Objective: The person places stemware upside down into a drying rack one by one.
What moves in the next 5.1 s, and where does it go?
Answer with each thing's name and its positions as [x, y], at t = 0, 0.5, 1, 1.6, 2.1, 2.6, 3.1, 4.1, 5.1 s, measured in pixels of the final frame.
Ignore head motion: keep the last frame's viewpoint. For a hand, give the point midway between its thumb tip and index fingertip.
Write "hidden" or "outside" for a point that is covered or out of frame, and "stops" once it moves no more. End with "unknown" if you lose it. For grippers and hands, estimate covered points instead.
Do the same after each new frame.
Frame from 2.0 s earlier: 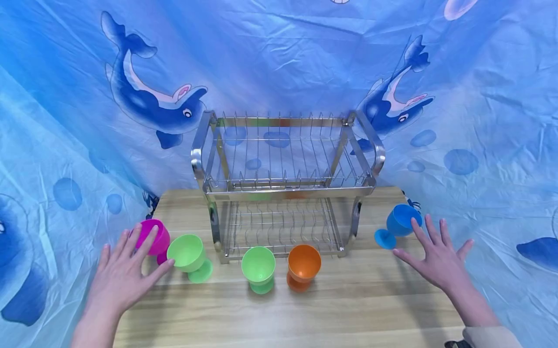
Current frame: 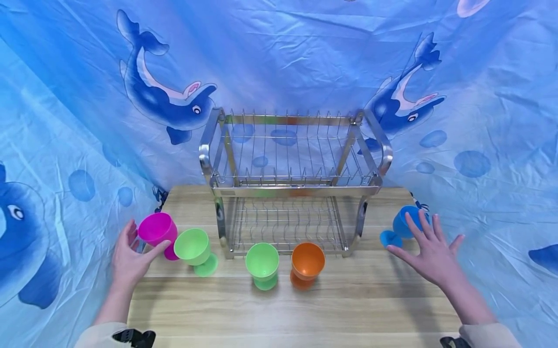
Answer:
magenta plastic goblet: [161, 234] [160, 234] [160, 231] [127, 214] [132, 217] [193, 238] [260, 240] [281, 233] [285, 239]
left hand: [140, 232] [143, 230] [145, 229] [110, 210] [106, 212] [170, 228] [237, 229] [261, 226] [262, 238]

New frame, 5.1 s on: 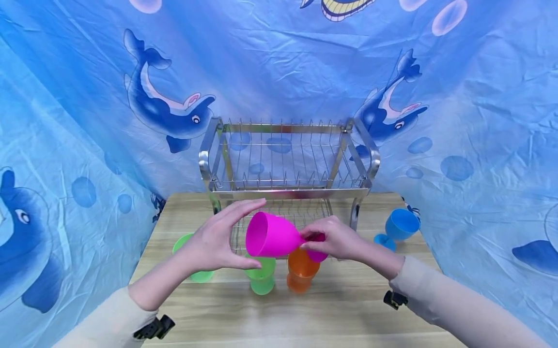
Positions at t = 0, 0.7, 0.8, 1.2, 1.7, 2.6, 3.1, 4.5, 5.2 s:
magenta plastic goblet: [281, 238] [276, 239] [274, 240] [254, 228] [260, 228] [282, 231] [284, 230] [342, 136] [332, 135]
left hand: [259, 237] [257, 244] [255, 244] [228, 234] [228, 235] [253, 235] [257, 235] [195, 157] [199, 158]
right hand: [294, 247] [289, 245] [288, 243] [305, 216] [308, 240] [278, 225] [279, 225] [330, 135] [321, 134]

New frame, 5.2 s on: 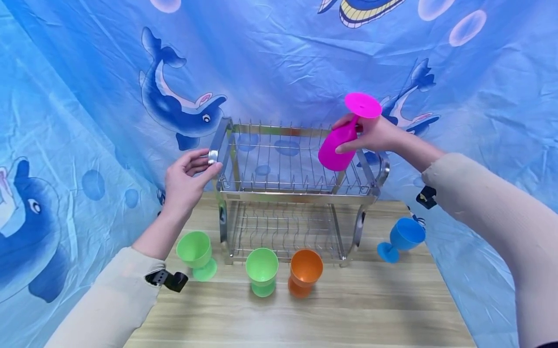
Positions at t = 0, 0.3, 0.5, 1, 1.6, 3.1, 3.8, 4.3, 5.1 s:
green plastic goblet: [197, 254] [197, 254] [197, 254] [197, 254] [197, 254] [197, 254] [206, 243] [206, 243] hidden
left hand: [209, 156] [209, 157] [209, 157] [208, 157] [209, 157] [193, 242] [192, 245] [190, 244] [178, 231]
right hand: [332, 138] [333, 137] [333, 135] [333, 136] [352, 130] [397, 211] [388, 233] [370, 243] [310, 258]

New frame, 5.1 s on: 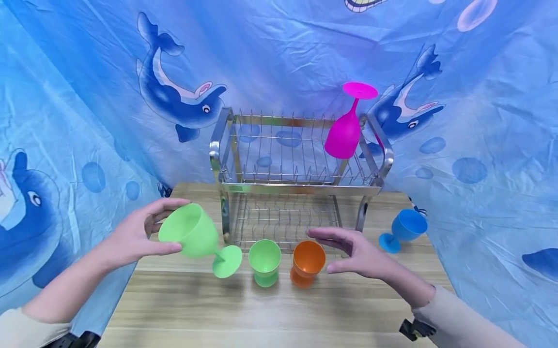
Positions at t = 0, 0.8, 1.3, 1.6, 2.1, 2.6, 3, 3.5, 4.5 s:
green plastic goblet: [198, 236] [252, 230] [266, 229] [267, 228] [275, 218] [282, 218] [279, 217] [274, 217] [278, 205]
left hand: [178, 224] [228, 213] [246, 215] [248, 215] [246, 210] [248, 217] [250, 220] [241, 219] [247, 214]
right hand: [312, 251] [275, 241] [282, 244] [284, 242] [293, 232] [300, 226] [297, 223] [299, 211] [304, 224]

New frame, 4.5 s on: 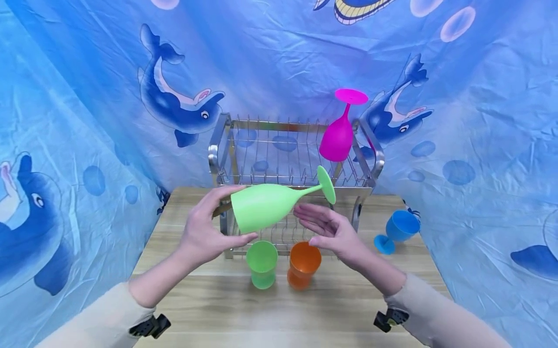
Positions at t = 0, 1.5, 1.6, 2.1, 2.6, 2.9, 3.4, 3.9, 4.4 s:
green plastic goblet: [274, 203] [283, 207] [283, 207] [288, 195] [297, 163] [304, 140] [308, 135] [305, 136] [302, 135]
left hand: [244, 213] [256, 219] [256, 219] [246, 206] [200, 155] [206, 151] stops
right hand: [299, 222] [284, 203] [284, 203] [289, 190] [297, 157] [302, 135] [304, 130] [300, 131] [294, 131]

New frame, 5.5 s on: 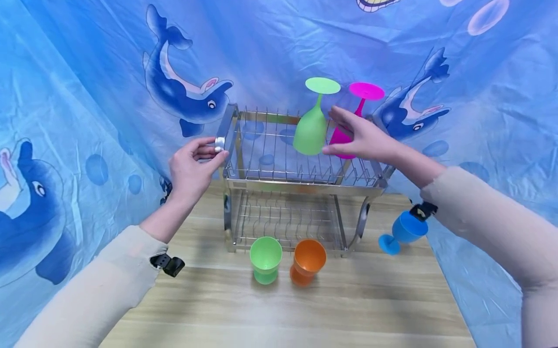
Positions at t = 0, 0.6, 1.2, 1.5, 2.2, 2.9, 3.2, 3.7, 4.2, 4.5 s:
green plastic goblet: [266, 259] [266, 259] [266, 259] [266, 259] [267, 257] [258, 252] [246, 242] [248, 231] [254, 221] [257, 219]
left hand: [215, 145] [209, 182] [243, 235] [254, 245] [264, 256] [253, 246] [237, 235] [230, 223] [234, 214] [237, 213]
right hand: [324, 125] [351, 194] [344, 231] [337, 240] [331, 243] [322, 242] [310, 244] [282, 240] [271, 234] [270, 233]

